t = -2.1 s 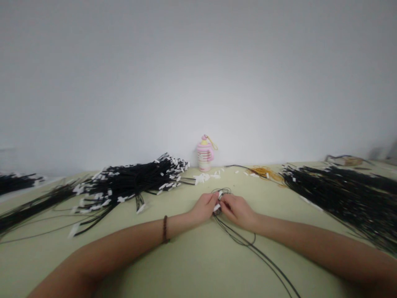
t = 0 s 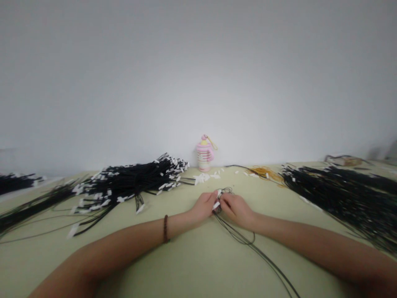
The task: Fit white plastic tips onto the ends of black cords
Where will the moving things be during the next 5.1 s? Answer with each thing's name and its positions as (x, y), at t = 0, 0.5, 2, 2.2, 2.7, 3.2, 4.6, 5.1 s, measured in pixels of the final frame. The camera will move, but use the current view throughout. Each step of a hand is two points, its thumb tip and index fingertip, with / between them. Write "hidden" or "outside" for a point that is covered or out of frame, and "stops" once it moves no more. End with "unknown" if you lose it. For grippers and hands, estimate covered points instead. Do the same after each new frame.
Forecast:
black cord bundle with white connectors: (225, 222) (225, 224) (225, 225) (225, 226) (222, 212) (218, 195) (221, 213) (221, 216)
left hand: (219, 191)/(219, 205) (221, 192)/(220, 207) (222, 193)/(219, 209) (222, 194)/(220, 210) (211, 182)/(211, 194) (213, 172)/(209, 181) (219, 188)/(214, 201) (218, 188)/(214, 202)
right hand: (222, 201)/(222, 207) (222, 203)/(221, 207) (222, 204)/(222, 208) (222, 204)/(222, 209) (220, 200)/(216, 201) (220, 200)/(217, 203) (218, 214)/(220, 217) (215, 211)/(218, 219)

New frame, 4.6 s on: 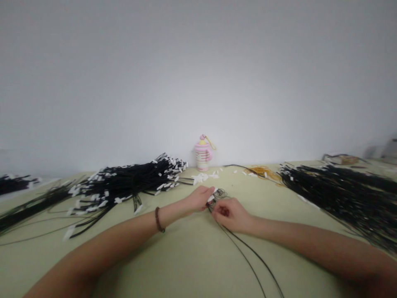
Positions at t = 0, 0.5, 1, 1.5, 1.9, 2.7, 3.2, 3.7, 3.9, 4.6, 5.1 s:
black cord bundle with white connectors: (220, 212) (220, 215) (221, 216) (218, 195) (219, 192) (227, 202) (228, 207) stops
left hand: (217, 188)/(213, 200) (217, 187)/(212, 201) (217, 187)/(213, 202) (208, 177)/(207, 185) (210, 173)/(207, 180) (219, 179)/(215, 185) (217, 177)/(217, 182) (213, 170)/(215, 177) (213, 170)/(214, 178) (213, 170)/(214, 180) (214, 172)/(217, 183)
right hand: (217, 213)/(218, 216) (213, 210)/(217, 219) (213, 209)/(217, 218) (232, 179)/(228, 180) (260, 140)/(256, 139) (267, 138)/(263, 137) (245, 173)/(251, 181) (237, 191)/(241, 199) (237, 192)/(241, 201) (237, 191)/(244, 200) (237, 187)/(244, 197)

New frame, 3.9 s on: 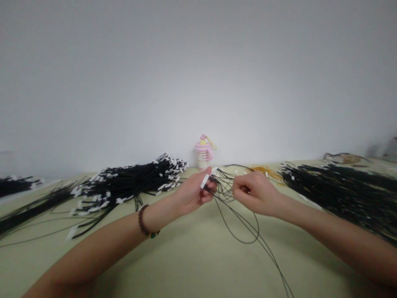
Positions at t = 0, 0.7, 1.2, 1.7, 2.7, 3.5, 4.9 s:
black cord bundle with white connectors: (227, 202) (228, 203) (228, 204) (228, 208) (231, 218) (231, 220) (229, 225)
left hand: (213, 169)/(214, 178) (212, 169)/(214, 180) (214, 171)/(217, 182) (215, 173)/(216, 185) (219, 181)/(221, 197) stops
right hand: (237, 191)/(241, 199) (237, 189)/(244, 199) (237, 186)/(244, 196) (228, 193)/(234, 200) (223, 199)/(225, 201) (222, 203)/(222, 204) (227, 193)/(228, 199)

